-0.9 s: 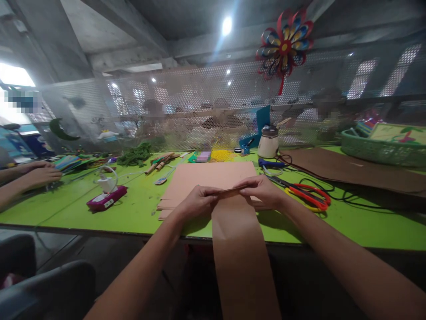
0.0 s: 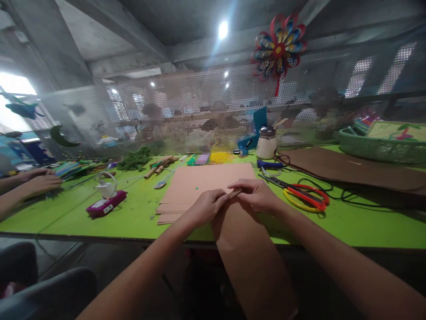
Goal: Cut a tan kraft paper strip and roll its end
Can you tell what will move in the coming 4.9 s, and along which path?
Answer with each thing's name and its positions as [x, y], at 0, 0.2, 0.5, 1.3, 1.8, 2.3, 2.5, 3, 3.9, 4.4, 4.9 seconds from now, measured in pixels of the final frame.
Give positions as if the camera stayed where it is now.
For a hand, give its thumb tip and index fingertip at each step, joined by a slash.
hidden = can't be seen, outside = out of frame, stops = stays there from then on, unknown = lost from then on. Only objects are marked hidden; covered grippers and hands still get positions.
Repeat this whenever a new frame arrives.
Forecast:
tan kraft paper strip: [250, 253] [247, 251] [239, 245] [238, 249] [240, 246] [241, 249] [240, 247] [239, 248] [237, 252] stops
left hand: [229, 196]/[227, 206] [228, 197]/[225, 208] [223, 200]/[223, 209] [221, 204]/[224, 209] [222, 208]/[227, 206] [223, 206]/[229, 205] [223, 206]/[230, 203] [220, 211]/[223, 212] stops
right hand: [238, 195]/[228, 190] [235, 196]/[227, 187] [240, 191]/[230, 188] [237, 203]/[229, 198] [238, 204]/[235, 204] [237, 202]/[231, 202] [236, 200]/[231, 202] [234, 201]/[231, 203] [234, 204]/[229, 204] [235, 208]/[230, 208] [233, 206]/[229, 208]

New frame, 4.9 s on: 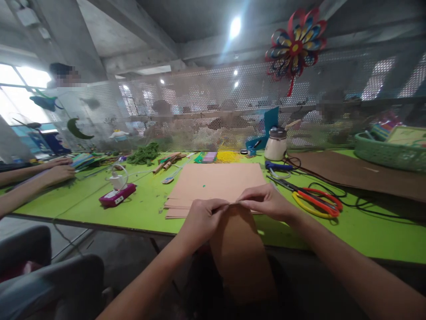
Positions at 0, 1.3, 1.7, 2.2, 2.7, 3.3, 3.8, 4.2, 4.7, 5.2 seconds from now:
left hand: [227, 208]/[234, 209] [220, 212]/[220, 217] [221, 213]/[222, 215] [217, 213]/[216, 220] [221, 207]/[221, 211] [220, 206]/[219, 208] [230, 206]/[228, 208] [218, 217]/[214, 216] [223, 213]/[223, 217] [222, 210]/[222, 212]

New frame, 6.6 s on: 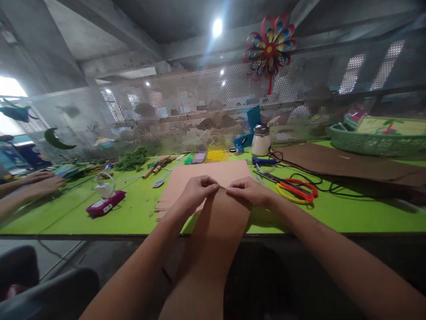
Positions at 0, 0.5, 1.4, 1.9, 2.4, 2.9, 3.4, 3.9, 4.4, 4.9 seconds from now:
tan kraft paper strip: [213, 244] [215, 231] [220, 234] [220, 235] [220, 235] [228, 236] [232, 238] stops
left hand: [220, 186]/[219, 188] [203, 183]/[201, 185] [208, 190]/[205, 187] [208, 192]/[206, 191] [207, 192]/[204, 192] [211, 194]/[208, 195] [216, 197]/[213, 193] [216, 198]/[214, 198] [220, 199]/[220, 202] [214, 197]/[215, 200]
right hand: [228, 192]/[233, 200] [228, 192]/[227, 192] [228, 189]/[234, 197] [229, 189]/[237, 198] [226, 197]/[223, 188] [227, 189]/[231, 196] [229, 186]/[237, 195] [227, 192]/[230, 196] [226, 199]/[224, 199] [229, 191]/[231, 195]

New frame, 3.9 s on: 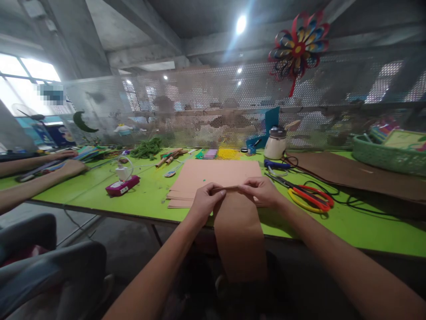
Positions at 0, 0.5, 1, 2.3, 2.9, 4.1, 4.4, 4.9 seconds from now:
tan kraft paper strip: [240, 233] [240, 235] [239, 235] [243, 239] [243, 239] [244, 241] [248, 240] [249, 242]
left hand: [227, 193]/[225, 192] [232, 194]/[230, 197] [226, 191]/[225, 194] [229, 195]/[225, 202] [231, 196]/[227, 202] [226, 195]/[222, 206] stops

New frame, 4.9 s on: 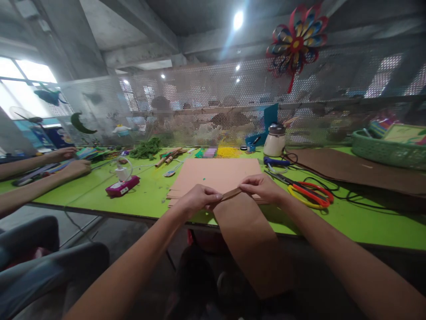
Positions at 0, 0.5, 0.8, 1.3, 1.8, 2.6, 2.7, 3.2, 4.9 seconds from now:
tan kraft paper strip: [250, 239] [249, 240] [247, 242] [247, 241] [246, 239] [254, 243] [254, 243] [256, 249] [230, 221]
left hand: [225, 197]/[220, 206] [226, 199]/[223, 202] [223, 198]/[222, 200] [230, 196]/[230, 199] [230, 197]/[232, 200] [234, 195]/[236, 198] [234, 195]/[236, 199] [225, 203]/[222, 212] [232, 186]/[234, 186]
right hand: [240, 188]/[240, 191] [240, 189]/[243, 196] [241, 189]/[242, 193] [241, 189]/[242, 195] [237, 196]/[236, 200] [239, 194]/[237, 197] [239, 194]/[238, 197] [238, 195]/[240, 200] [242, 192]/[240, 194]

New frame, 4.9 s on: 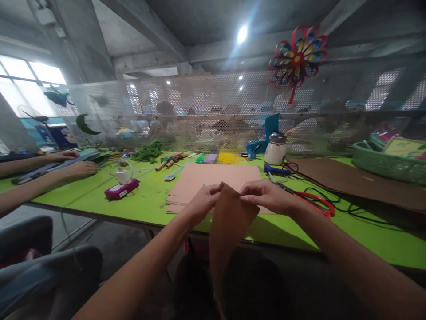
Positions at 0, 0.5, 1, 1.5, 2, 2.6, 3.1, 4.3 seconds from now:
tan kraft paper strip: [229, 231] [237, 254] [237, 250] [239, 254] [245, 254] [249, 256] [250, 255] [249, 259]
left hand: [232, 194]/[234, 194] [231, 201]/[227, 205] [227, 198]/[231, 198] [223, 198]/[228, 198] [225, 200]/[230, 200] [237, 195]/[232, 205] [235, 197]/[233, 205] [235, 199]/[232, 207]
right hand: [242, 201]/[240, 203] [235, 199]/[235, 201] [244, 198]/[244, 196] stops

